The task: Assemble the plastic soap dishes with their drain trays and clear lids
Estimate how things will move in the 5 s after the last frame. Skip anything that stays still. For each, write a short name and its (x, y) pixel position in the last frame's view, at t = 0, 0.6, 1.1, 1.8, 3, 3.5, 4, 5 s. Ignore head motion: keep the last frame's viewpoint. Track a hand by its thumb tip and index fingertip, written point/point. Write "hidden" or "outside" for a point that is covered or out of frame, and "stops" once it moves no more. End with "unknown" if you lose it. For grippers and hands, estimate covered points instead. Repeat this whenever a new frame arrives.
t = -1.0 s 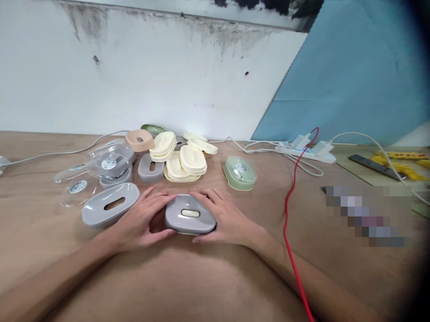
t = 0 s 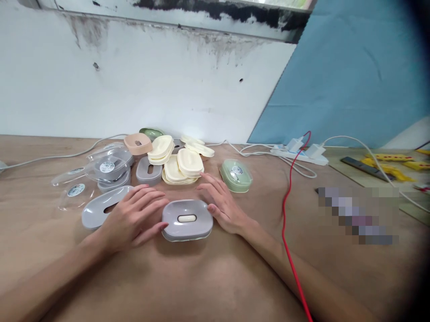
clear lid with sticker: (107, 165) (107, 165) (120, 167) (186, 205) (190, 208) (186, 211) (186, 212) (183, 209)
left hand: (163, 218)/(170, 203) (143, 185)/(140, 171) (138, 180)/(131, 159) (182, 245)/(172, 191) (174, 229)/(169, 181) (169, 231)/(175, 192) (171, 237)/(174, 194) (169, 235)/(179, 199)
right hand: (207, 206)/(195, 191) (192, 242)/(186, 191) (195, 239)/(187, 191) (184, 255)/(180, 205) (195, 232)/(193, 192) (196, 238)/(192, 192) (197, 244)/(191, 193) (192, 237)/(181, 205)

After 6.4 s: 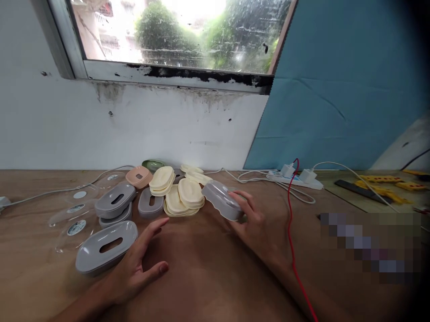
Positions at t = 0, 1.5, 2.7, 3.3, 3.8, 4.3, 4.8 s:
cream plastic tray: (190, 191) (190, 191) (196, 202) (197, 204) (176, 231) (184, 258) (185, 258)
left hand: (163, 261)/(166, 220) (140, 235)/(139, 218) (142, 242)/(151, 223) (159, 258)/(177, 241) (159, 250)/(152, 243) (170, 279)/(175, 251) (137, 215)/(136, 204)
right hand: (225, 211)/(225, 194) (204, 235)/(199, 220) (203, 223)/(190, 213) (203, 224)/(194, 222) (203, 240)/(196, 248) (199, 291)/(197, 255) (192, 286)/(184, 239)

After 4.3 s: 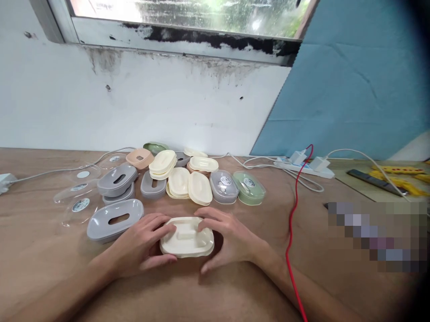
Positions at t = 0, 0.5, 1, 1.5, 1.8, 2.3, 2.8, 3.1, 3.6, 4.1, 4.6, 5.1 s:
cream plastic tray: (187, 237) (188, 237) (190, 235) (201, 250) (186, 263) (194, 263) (188, 258) (185, 235) (187, 235) (187, 229) (185, 230) (184, 234)
grey slotted soap dish: (118, 180) (118, 180) (118, 178) (182, 230) (188, 236) (195, 240) (188, 237) (186, 237) (187, 236) (187, 233) (186, 234) (184, 236)
clear lid with sticker: (75, 191) (75, 191) (75, 191) (75, 191) (75, 191) (75, 191) (75, 191) (75, 191) (75, 191) (75, 191) (79, 189) (123, 187)
left hand: (173, 255)/(178, 231) (140, 195)/(139, 185) (120, 180)/(96, 169) (172, 251)/(171, 217) (170, 262)/(174, 215) (181, 265)/(188, 219) (172, 254)/(185, 216) (171, 258)/(181, 214) (171, 253)/(181, 215) (167, 244)/(178, 216) (94, 185)/(80, 182) (140, 195)/(123, 167)
right hand: (201, 266)/(200, 235) (195, 262)/(187, 220) (195, 258)/(188, 217) (197, 266)/(200, 202) (194, 266)/(193, 207) (200, 265)/(192, 209) (195, 261)/(186, 213) (190, 269)/(183, 212) (199, 262)/(184, 215) (201, 253)/(190, 212) (200, 254)/(188, 214) (199, 258)/(187, 213)

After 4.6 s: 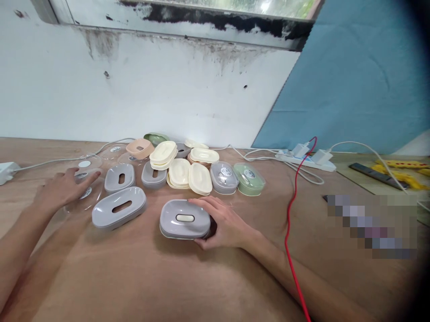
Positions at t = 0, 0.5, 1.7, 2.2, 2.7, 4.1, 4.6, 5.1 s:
cream plastic tray: (185, 217) (183, 220) (182, 216) (184, 218) (183, 218) (189, 231) hidden hidden
grey slotted soap dish: (185, 220) (183, 222) (182, 218) (184, 219) (185, 218) (188, 221) (196, 224) (202, 228)
clear lid with sticker: (81, 178) (124, 175) (181, 210) (186, 212) (186, 214) (189, 209) (197, 214) (202, 218)
left hand: (95, 175)/(81, 172) (141, 184)/(123, 156) (178, 231)/(170, 188) (178, 237)/(177, 200) (174, 237)/(171, 207) (170, 225)/(175, 202) (173, 233)/(180, 203) (174, 247)/(184, 206)
right hand: (199, 240)/(187, 203) (197, 243)/(187, 201) (192, 236)/(189, 203) (196, 235)/(193, 199) (199, 238)/(189, 202) (200, 229)/(196, 202) (197, 241)/(183, 231) (189, 255)/(180, 222)

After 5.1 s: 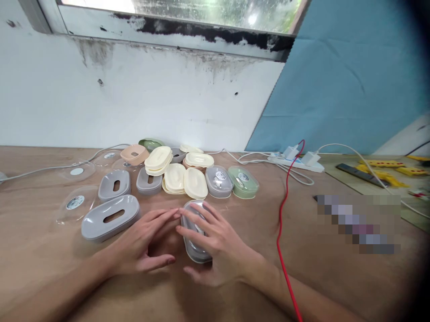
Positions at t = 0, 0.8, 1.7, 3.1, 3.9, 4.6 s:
grey slotted soap dish: (198, 233) (222, 199) (229, 190) stops
clear lid with sticker: (198, 223) (222, 193) (230, 187) stops
cream plastic tray: (196, 182) (196, 182) (200, 183) (188, 221) (193, 230) (178, 223)
grey slotted soap dish: (110, 217) (110, 217) (110, 217) (148, 206) (168, 219) (178, 224)
left hand: (170, 254)/(180, 211) (171, 248)/(182, 214) (159, 219)/(165, 212) (146, 218)/(155, 198) (166, 239)/(163, 201) (170, 245)/(170, 203)
right hand: (186, 262)/(176, 228) (216, 204)/(211, 186) (205, 209)/(196, 196) (190, 242)/(188, 244) (196, 247)/(186, 201) (187, 247)/(183, 205)

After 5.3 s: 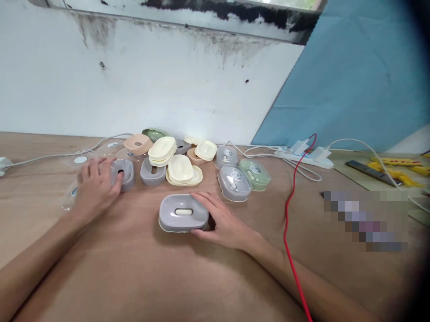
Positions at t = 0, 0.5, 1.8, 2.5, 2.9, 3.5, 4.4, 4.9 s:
grey slotted soap dish: (234, 183) (234, 183) (234, 183) (234, 183) (234, 183) (239, 182) (246, 180) (245, 181)
clear lid with sticker: (234, 180) (234, 180) (234, 180) (234, 180) (234, 180) (239, 178) (246, 175) (245, 176)
cream plastic tray: (183, 212) (185, 207) (180, 214) (179, 216) (179, 238) hidden hidden hidden
grey slotted soap dish: (183, 213) (186, 208) (181, 215) (180, 218) (179, 221) (219, 177) stops
clear lid with sticker: (73, 195) (81, 190) (179, 208) (179, 211) (178, 211) (222, 170) (218, 171) (218, 171)
left hand: (121, 173)/(116, 160) (106, 182)/(94, 183) (171, 231)/(173, 196) (171, 235)/(175, 200) (167, 235)/(174, 200) (156, 201)/(161, 186) (163, 209)/(168, 196) (157, 197)/(157, 183)
right hand: (193, 233)/(187, 194) (195, 225)/(192, 189) (193, 230)/(191, 204) (191, 240)/(184, 202) (191, 246)/(186, 202) (221, 187)/(225, 168) (216, 187)/(216, 172) (190, 218)/(185, 192)

